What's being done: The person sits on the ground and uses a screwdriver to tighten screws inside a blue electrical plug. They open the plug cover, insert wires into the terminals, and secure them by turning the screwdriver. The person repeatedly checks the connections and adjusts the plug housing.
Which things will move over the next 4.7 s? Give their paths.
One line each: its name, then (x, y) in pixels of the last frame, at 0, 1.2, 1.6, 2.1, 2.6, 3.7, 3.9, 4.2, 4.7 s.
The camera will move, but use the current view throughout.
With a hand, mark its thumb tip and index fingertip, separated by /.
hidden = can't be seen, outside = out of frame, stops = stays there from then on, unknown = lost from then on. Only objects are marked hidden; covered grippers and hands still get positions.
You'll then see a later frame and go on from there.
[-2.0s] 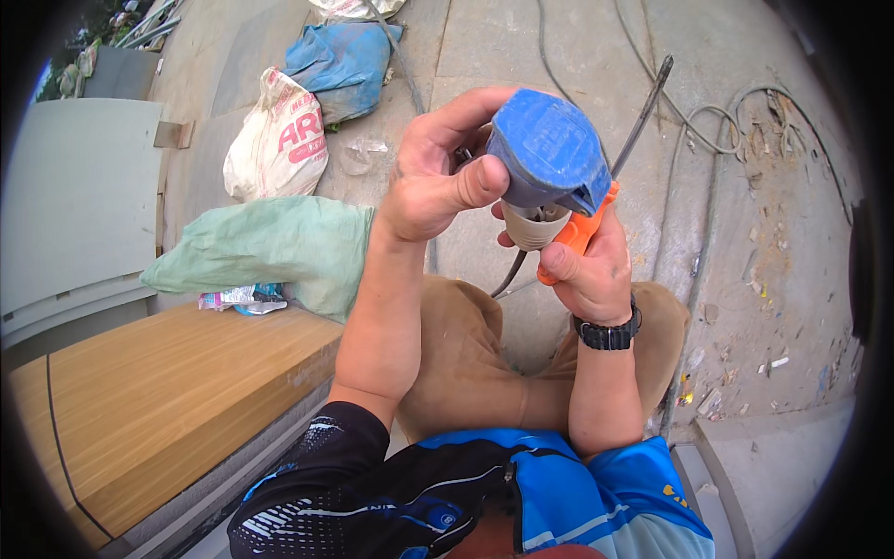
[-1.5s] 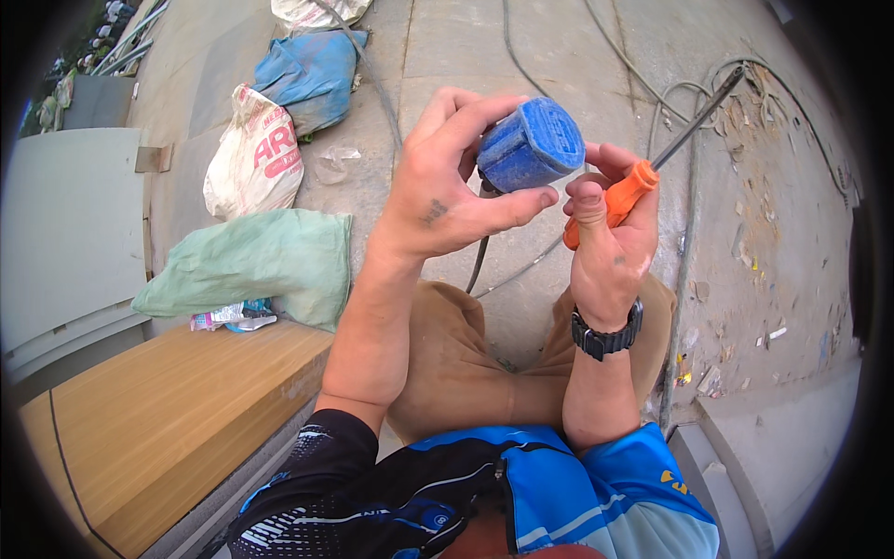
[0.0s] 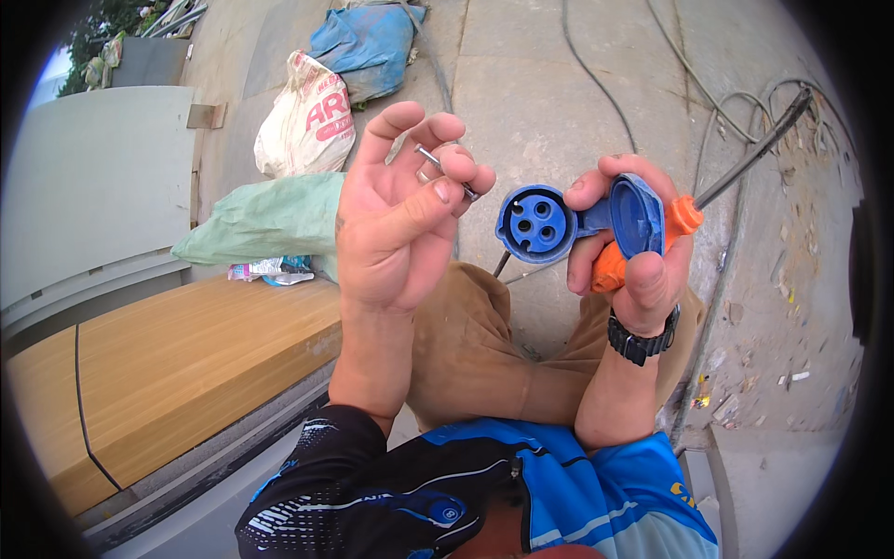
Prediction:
blue socket head with hinged lid: (539, 224) (522, 241) (521, 239) (522, 236) stops
orange-handled screwdriver: (676, 219) (657, 231) (656, 227) (652, 223) (653, 223) (654, 220) stops
small metal screw: (468, 191) (448, 220) (492, 228) (497, 226) (501, 224) (499, 221) (497, 219) hidden hidden
small metal screw: (429, 157) (456, 214) (445, 221) (433, 229) (421, 236) (485, 250) (501, 258) (509, 252) hidden
left hand: (436, 188)/(411, 108) (436, 228)/(451, 191) (456, 239)/(474, 211) (469, 242)/(505, 203) (456, 262)/(479, 227) (461, 270)/(465, 248) (472, 286)/(483, 258) (476, 283)/(493, 254) (478, 281)/(496, 252)
right hand: (658, 272)/(602, 148) (619, 298)/(579, 165) (618, 293)/(578, 163) (607, 289)/(576, 160) (608, 289)/(575, 162) (613, 284)/(576, 156) stops

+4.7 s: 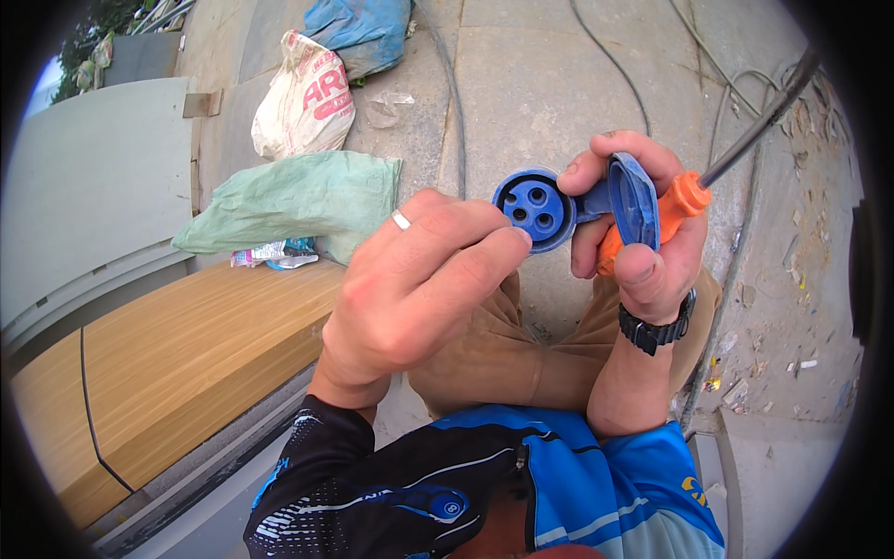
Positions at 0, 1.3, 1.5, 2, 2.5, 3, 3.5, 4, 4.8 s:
blue socket head with hinged lid: (536, 211) (550, 219) (544, 201) (533, 208) (533, 227) (533, 217) (532, 222) (541, 257) (471, 163)
orange-handled screwdriver: (683, 197) (705, 203) (680, 169) (666, 177) (675, 188) (662, 170) (655, 163) (676, 179) (715, 138)
small metal screw: hidden (538, 241) (533, 223) (518, 232) (525, 251) (524, 248) (522, 244) (547, 282) (493, 179)
left hand: (491, 265)/(510, 233) (553, 270)/(534, 168) (545, 257)/(518, 166) (538, 242)/(507, 207) (546, 263)/(507, 165) (548, 252)/(539, 216) (549, 280)/(525, 171) (553, 283)/(586, 200) (495, 168)/(447, 86)
right hand: (638, 272)/(595, 129) (679, 278)/(613, 132) (657, 242)/(597, 119) (617, 250)/(586, 124) (633, 262)/(588, 128) (635, 239)/(579, 127) (642, 227)/(575, 133) (632, 171)/(593, 157) (699, 174)/(733, 118)

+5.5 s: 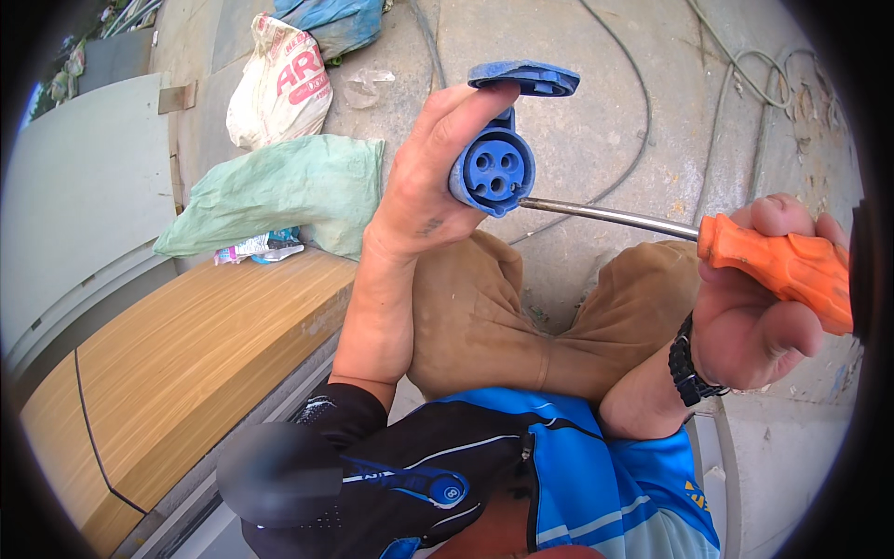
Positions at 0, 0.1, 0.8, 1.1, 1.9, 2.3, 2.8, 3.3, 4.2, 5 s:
blue socket head with hinged lid: (493, 169) (496, 169) (514, 185) (534, 192) (467, 233) (424, 109) (464, 179) (552, 220) (569, 229) (483, 107)
orange-handled screwdriver: (747, 249) (742, 242) (702, 304) (733, 294) (792, 255) (561, 192) (711, 222) (790, 432) (771, 469) (795, 255)
gray power cable: (559, 222) (561, 222) (587, 213) (598, 210) (584, 221) (501, 179) (554, 234) hidden hidden (556, 233)
left hand: (510, 174)/(511, 92) (514, 176)/(516, 94) (532, 197)/(538, 111) (543, 197)/(558, 118) (552, 283)/(457, 135) (414, 140)/(418, 46) (532, 229)/(411, 108) (564, 229)/(578, 160) (569, 241)/(594, 194) (473, 129)/(490, 45)
right hand: (804, 381)/(829, 206) (795, 385)/(825, 212) (693, 426)/(783, 262) (749, 434)/(803, 291) (765, 263)/(749, 219) (503, 201)/(513, 185) (777, 245)/(725, 141) (736, 525)/(799, 423) (695, 549)/(753, 450) (816, 255)/(795, 225)

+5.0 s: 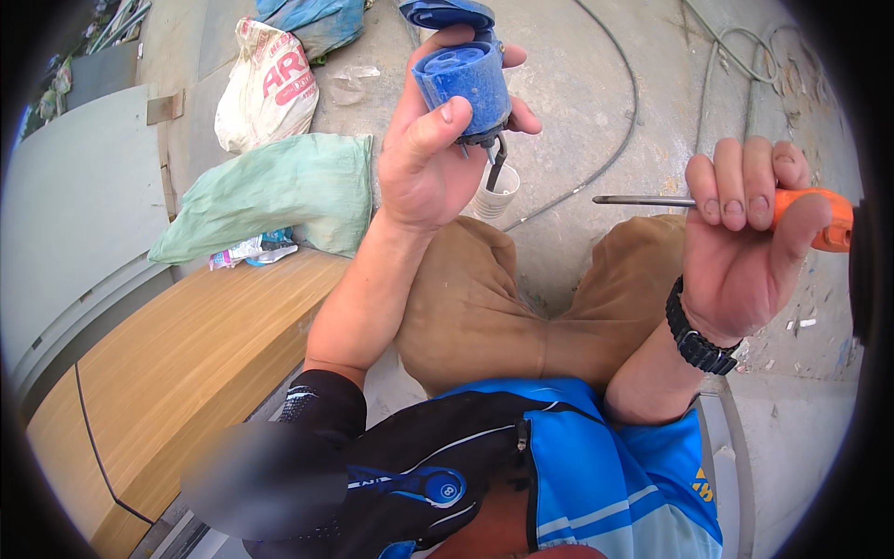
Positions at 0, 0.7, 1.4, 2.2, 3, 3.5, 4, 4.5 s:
blue socket head with hinged lid: (462, 87) (225, 120) (273, 142) (408, 96) (400, 48) (400, 63) (405, 66) (434, 101)
white ribbed plug housing: (496, 193) (448, 165) (493, 231) (522, 219) (522, 162) (539, 158) (550, 159) (563, 211)
orange-handled screwdriver: (792, 212) (511, 140) (562, 186) (609, 195) (616, 172) (625, 186) (630, 205) (627, 247)
gray power cable: (545, 208) (480, 219) (508, 215) (519, 221) (511, 243) (503, 220) (505, 215) hidden
left hand: (452, 107)/(467, 27) (159, 235)/(201, 39) (258, 352)/(219, 13) (266, 176)/outside (321, 195)/outside (286, 220)/outside (331, 208)/outside (387, 284)/(335, 32)
right hand: (814, 210)/(789, 181) (471, 183)/(474, 124) (507, 290)/(492, 175) (534, 282)/(515, 150) (519, 232)/(532, 130) (522, 244)/(555, 123) (510, 228)/(561, 123) (502, 242)/(576, 151)

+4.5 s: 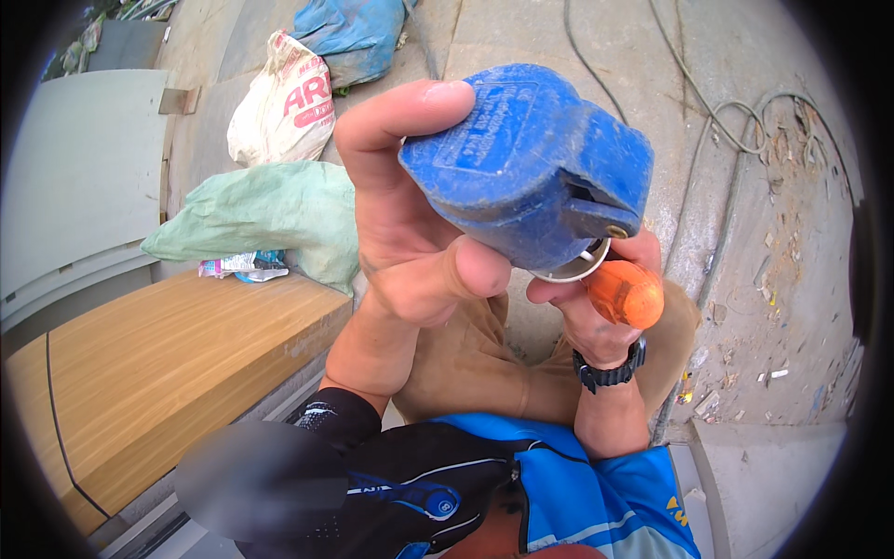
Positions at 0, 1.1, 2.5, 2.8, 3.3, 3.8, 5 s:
blue socket head with hinged lid: (524, 168) (532, 154) (543, 133) (541, 114) (445, 78) (460, 83) (501, 86)
white ribbed plug housing: (576, 263) (571, 252) (574, 235) (576, 210) (541, 171) (536, 168) (557, 167)
orange-handled screwdriver: (623, 293) (608, 323) (636, 295) (634, 274) (624, 238) (618, 235) (652, 232)
gray power cable: hidden hidden (537, 285) (545, 283) (551, 290) (558, 299) (554, 319)
left hand: (485, 294)/(435, 84) (492, 257)/(442, 72) (537, 212)/(470, 51) (590, 235)/(482, 43) (510, 172)/(395, 23) (508, 190)/(397, 28) (466, 115)/(461, 40)
right hand: (519, 285)/(594, 217) (512, 295)/(609, 229) (536, 291)/(599, 208) (545, 269)/(599, 195) (558, 243)/(559, 234) (554, 237)/(568, 249) (603, 220)/(588, 216)

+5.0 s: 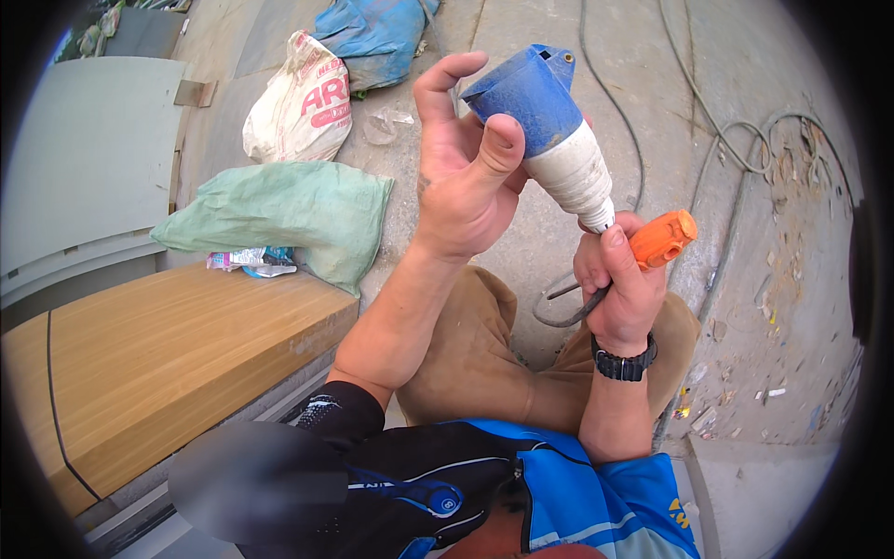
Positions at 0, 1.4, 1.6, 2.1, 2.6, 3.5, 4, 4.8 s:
blue socket head with hinged lid: (525, 98) (520, 111) (530, 110) (614, 210) (630, 279) (600, 317) (583, 290) (577, 278)
white ribbed plug housing: (573, 175) (543, 185) (548, 193) hidden hidden hidden hidden hidden
orange-handled screwdriver: (657, 242) (606, 256) (588, 263) (682, 242) (750, 235) (711, 215) (741, 254) (801, 392)
gray power cable: (562, 321) (543, 318) (535, 311) (547, 297) hidden hidden hidden hidden
left hand: (494, 123)/(489, 53) (479, 90)/(521, 85) (533, 121)/(572, 141) (612, 234)/(615, 157) (633, 314)/(670, 216) (615, 334)/(659, 276) (605, 312)/(630, 236) (600, 311)/(614, 216)
right hand: (611, 228)/(598, 225) (545, 239)/(557, 243) (528, 248)/(543, 243) (617, 238)/(651, 198) (732, 215)/(688, 234) (729, 210)/(687, 196) unknown

